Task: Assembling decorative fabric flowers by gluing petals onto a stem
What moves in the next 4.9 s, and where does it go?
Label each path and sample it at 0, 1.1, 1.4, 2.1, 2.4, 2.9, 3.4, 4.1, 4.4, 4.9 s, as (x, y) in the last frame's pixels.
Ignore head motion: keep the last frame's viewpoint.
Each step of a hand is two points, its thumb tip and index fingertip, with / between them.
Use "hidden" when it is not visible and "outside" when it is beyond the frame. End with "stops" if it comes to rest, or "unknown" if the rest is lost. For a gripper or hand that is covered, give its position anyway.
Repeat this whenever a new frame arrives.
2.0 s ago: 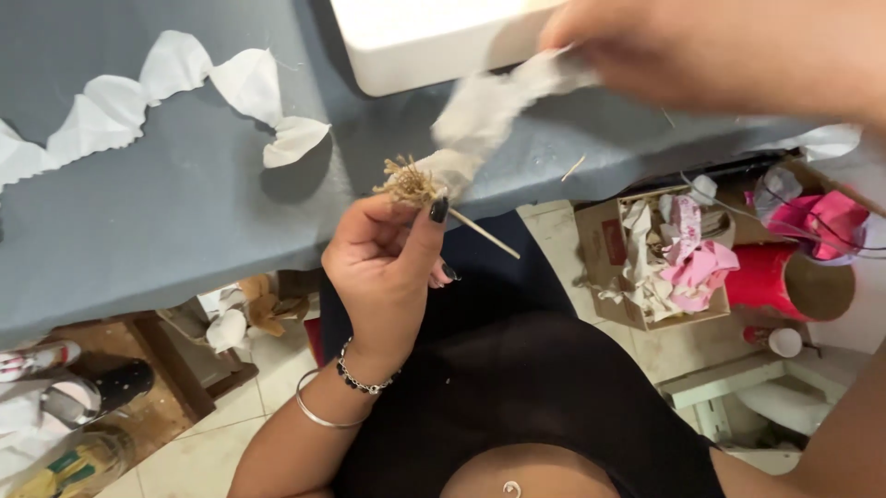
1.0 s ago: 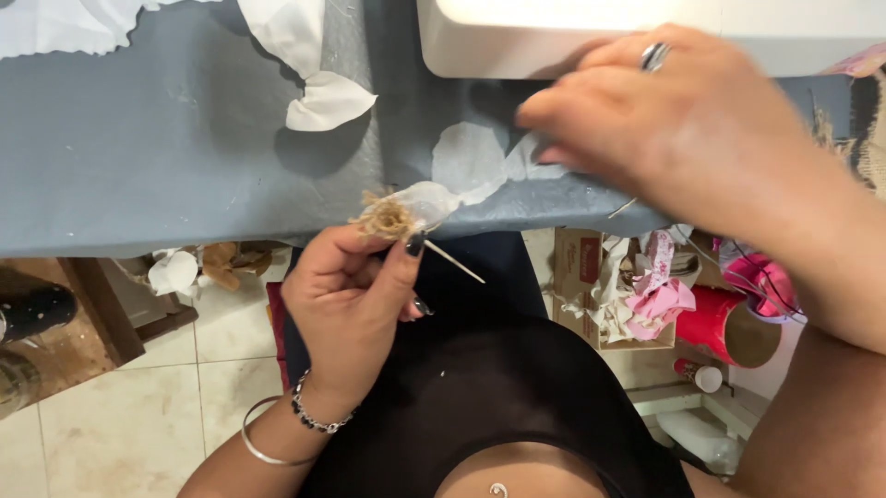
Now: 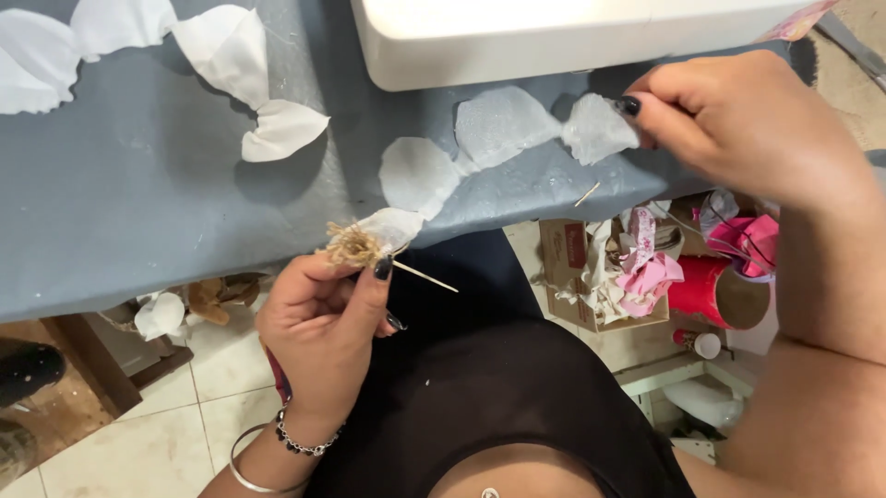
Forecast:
wooden stem with frayed jute flower center: (357, 248) (359, 238) (369, 242) (389, 259) (392, 259) (384, 273) (376, 270) (384, 266) (391, 272) (390, 293)
sheer white fabric petal strip: (478, 145) (475, 153) (473, 157) (471, 158) (475, 157) (477, 165) (474, 169) (471, 185) (478, 185) (472, 180)
left hand: (378, 269)/(358, 276) (383, 266)/(367, 263) (387, 269)/(375, 258) (395, 280)/(368, 246) (397, 278)/(384, 247) (403, 285)/(382, 260) (398, 283)/(386, 259) (401, 283)/(394, 264) (401, 291)/(396, 264) (405, 301)/(393, 273)
right hand: (644, 106)/(652, 134) (453, 296)/(443, 257) (427, 277)/(414, 276) (446, 278)/(429, 273) (455, 275)/(438, 268) (456, 279)/(434, 271) (442, 275)/(429, 272) (440, 283)/(437, 286) (442, 292)/(437, 293) (443, 280)/(438, 264)

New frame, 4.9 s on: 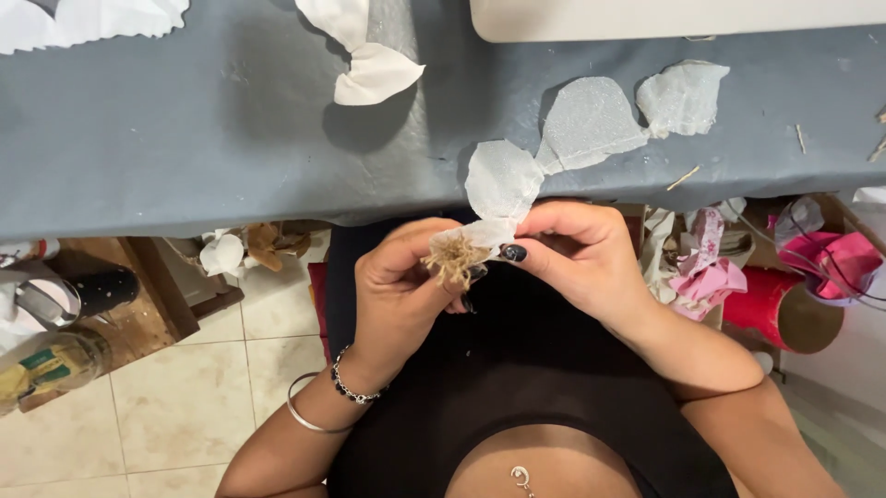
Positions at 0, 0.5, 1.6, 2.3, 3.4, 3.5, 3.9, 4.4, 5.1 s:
wooden stem with frayed jute flower center: (454, 257) (460, 268) (454, 264) (437, 270) (436, 257) (446, 254) (450, 256) (461, 285) (454, 266)
sheer white fabric petal strip: (556, 149) (551, 149) (540, 157) (539, 165) (542, 197) (542, 198) (538, 197) (536, 186) (542, 211)
left hand: (469, 267)/(459, 238) (467, 276)/(456, 247) (461, 272)/(450, 268) (439, 266)/(432, 252) (452, 267)/(441, 268) (454, 272)/(447, 266) (457, 267)/(455, 253) (465, 272)/(460, 257) (450, 265)/(440, 251)
right hand: (509, 251)/(506, 234) (497, 244)/(506, 233) (483, 261)/(487, 243) (483, 241)/(485, 234) (475, 262)/(478, 245) (481, 259)/(483, 241) (477, 265)/(477, 246) (497, 256)/(489, 225) (486, 255)/(488, 249)

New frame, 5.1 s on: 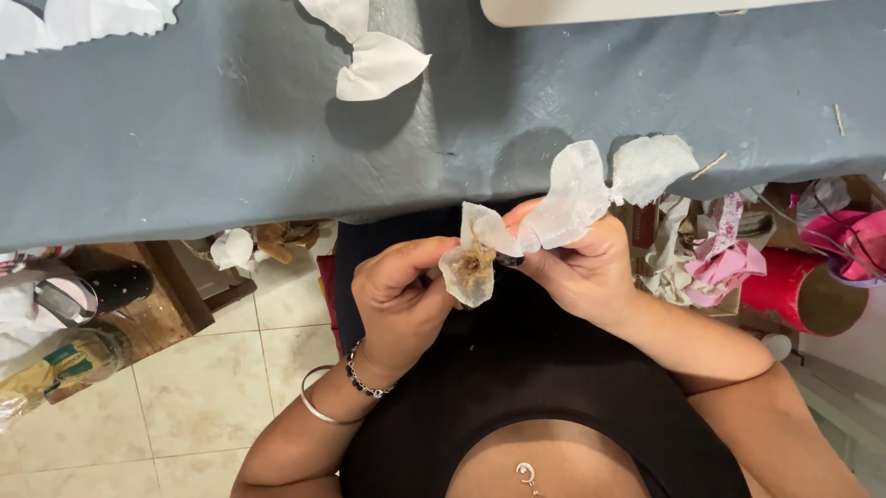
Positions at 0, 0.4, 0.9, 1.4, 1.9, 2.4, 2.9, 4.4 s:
wooden stem with frayed jute flower center: (473, 263) (479, 253) (485, 260) (492, 244) (499, 237) (495, 231) (485, 236) (467, 206)
left hand: (468, 262)/(458, 248) (469, 261)/(456, 251) (479, 269)/(467, 251) (448, 250)/(462, 222) (430, 248)/(438, 219) (460, 270)/(453, 251) (477, 257)/(473, 246) (468, 235)/(460, 232)
right hand: (506, 251)/(508, 245) (497, 265)/(502, 247) (499, 261)/(513, 246) (513, 256)/(521, 236) (518, 251)/(524, 234) (519, 252)/(524, 231) (509, 259)/(513, 237) (565, 268)/(560, 249)

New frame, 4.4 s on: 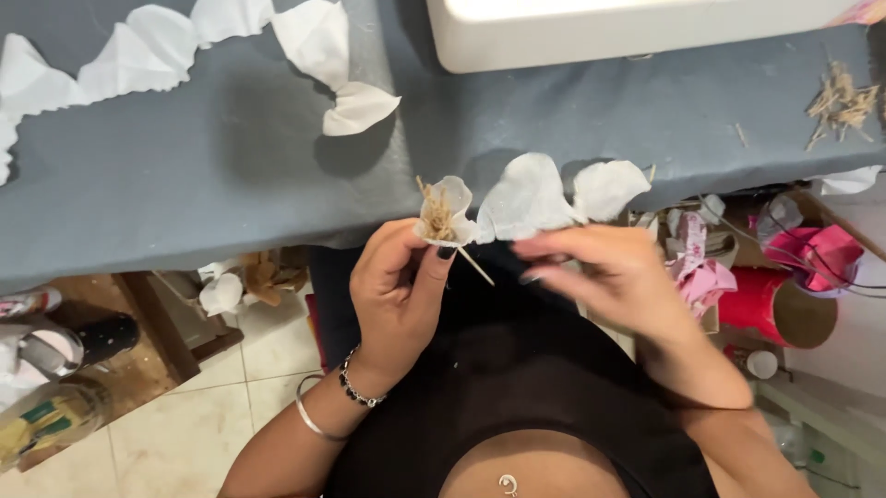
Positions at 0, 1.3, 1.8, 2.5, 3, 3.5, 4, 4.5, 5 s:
wooden stem with frayed jute flower center: (440, 219) (454, 270) (455, 270) (437, 256) (438, 261) (437, 256) (439, 262) (440, 271) (433, 245)
sheer white fabric petal strip: (526, 201) (490, 256) (476, 261) (474, 240) (473, 241) (459, 244) (461, 251) (467, 258) (463, 223)
left hand: (442, 243)/(435, 242) (439, 276)/(442, 262) (445, 273)/(445, 263) (433, 268)/(433, 260) (433, 268)/(431, 265) (431, 269)/(433, 265) (431, 265)/(430, 265) (431, 265)/(439, 257) (429, 259)/(423, 250)
right hand: (530, 269)/(524, 252) (495, 254)/(482, 243) (487, 256)/(470, 258) (488, 263)/(466, 207) (488, 242)/(459, 226) (478, 232)/(457, 221) (482, 242)/(451, 238) (504, 250)/(458, 250) (494, 255)/(477, 230)

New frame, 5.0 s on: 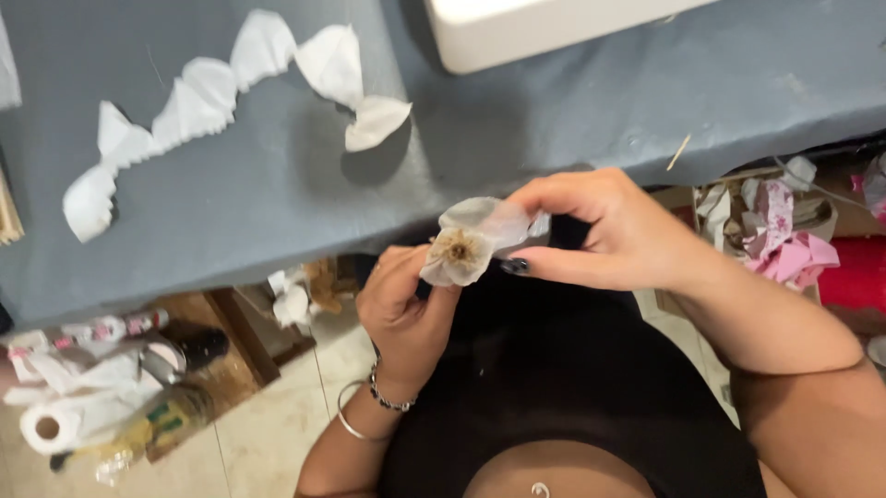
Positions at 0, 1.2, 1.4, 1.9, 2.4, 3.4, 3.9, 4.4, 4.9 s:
wooden stem with frayed jute flower center: (458, 252) (465, 256) (470, 256) (471, 265) (471, 266) (454, 255) (455, 254) (463, 259) (482, 269)
sheer white fabric petal strip: (482, 228) (487, 249) (488, 250) (492, 259) (490, 256) (479, 250) (480, 253) (481, 253) (498, 261)
left hand: (455, 265)/(449, 257) (465, 258)/(460, 276) (463, 259)/(461, 279) (464, 276)/(457, 279) (472, 283)/(461, 280) (461, 277)/(449, 274) (461, 275)/(450, 266) (469, 271)/(456, 271) (478, 270)/(472, 278)
right hand: (512, 256)/(493, 234) (466, 287)/(478, 246) (469, 277)/(482, 246) (479, 276)/(488, 259) (484, 273)/(485, 260) (503, 264)/(492, 237) (498, 259)/(495, 252) (490, 265)/(484, 255) (490, 267)/(495, 254)

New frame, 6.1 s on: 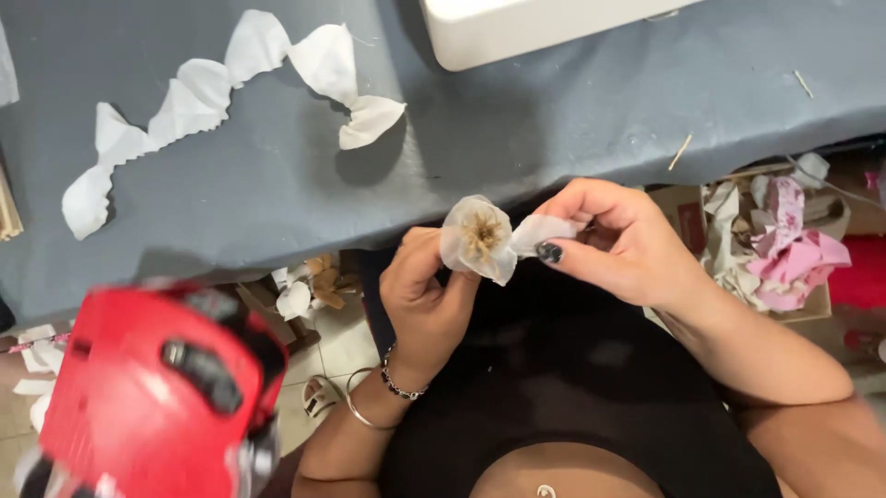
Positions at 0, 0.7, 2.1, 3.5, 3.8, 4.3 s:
left hand: (477, 248)/(469, 246) (494, 259)/(482, 252) (487, 260)/(480, 260) (487, 258)/(485, 246) (483, 254)/(482, 242) (479, 252)/(476, 243)
right hand: (539, 251)/(537, 229) (525, 217)/(520, 204) (519, 235)/(506, 229) (526, 222)/(500, 205) (533, 212)/(498, 202) (521, 223)/(509, 196)

